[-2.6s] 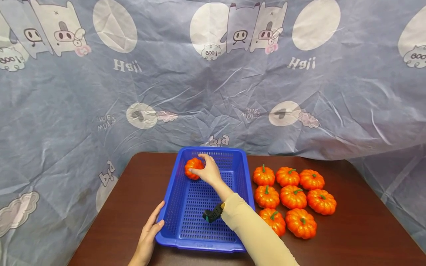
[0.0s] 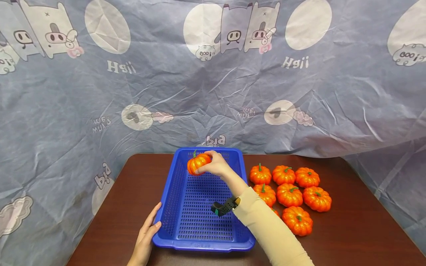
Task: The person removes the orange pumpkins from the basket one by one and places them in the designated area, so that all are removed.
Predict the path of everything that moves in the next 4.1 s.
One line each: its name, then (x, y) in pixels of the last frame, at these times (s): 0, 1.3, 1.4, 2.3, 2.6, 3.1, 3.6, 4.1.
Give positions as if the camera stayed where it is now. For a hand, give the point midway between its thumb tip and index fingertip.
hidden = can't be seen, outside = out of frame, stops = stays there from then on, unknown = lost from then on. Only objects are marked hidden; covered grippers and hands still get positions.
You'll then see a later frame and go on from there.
small orange pumpkin: (198, 164) (268, 170) (275, 172) (328, 208) (332, 220) (330, 227) stops
right hand: (205, 163) (276, 167) (283, 171) (334, 210) (338, 220) (340, 230) stops

